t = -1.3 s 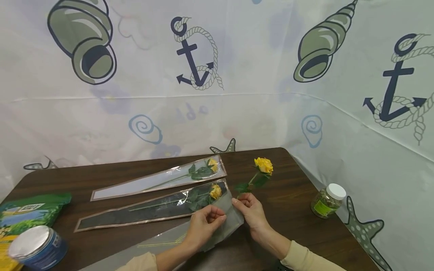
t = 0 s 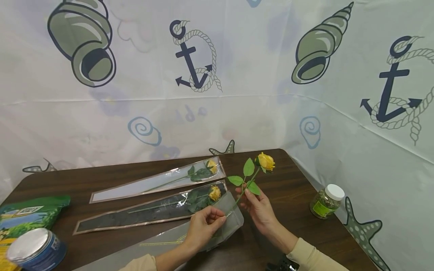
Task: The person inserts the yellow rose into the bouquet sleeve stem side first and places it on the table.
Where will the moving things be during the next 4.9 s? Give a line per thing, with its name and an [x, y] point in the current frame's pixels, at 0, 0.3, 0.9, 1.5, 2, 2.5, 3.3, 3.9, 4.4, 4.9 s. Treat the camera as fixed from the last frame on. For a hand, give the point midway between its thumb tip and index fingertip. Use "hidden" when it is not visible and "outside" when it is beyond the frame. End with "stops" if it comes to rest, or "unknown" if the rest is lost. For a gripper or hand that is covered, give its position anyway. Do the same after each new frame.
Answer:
yellow rose: [261, 167] [261, 170] [259, 172] [260, 173] [257, 178] [255, 183] [250, 188] [247, 194] stops
left hand: [220, 217] [219, 216] [220, 215] [218, 214] [218, 212] [219, 209] stops
right hand: [239, 187] [238, 188] [239, 194] [237, 191] [234, 197] [231, 198] [234, 195] [231, 199] [244, 188] [242, 188]

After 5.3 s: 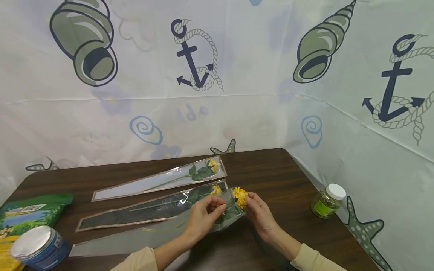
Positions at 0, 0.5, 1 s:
yellow rose: [239, 199] [233, 201] [227, 213]
right hand: [237, 195] [235, 199] [231, 208]

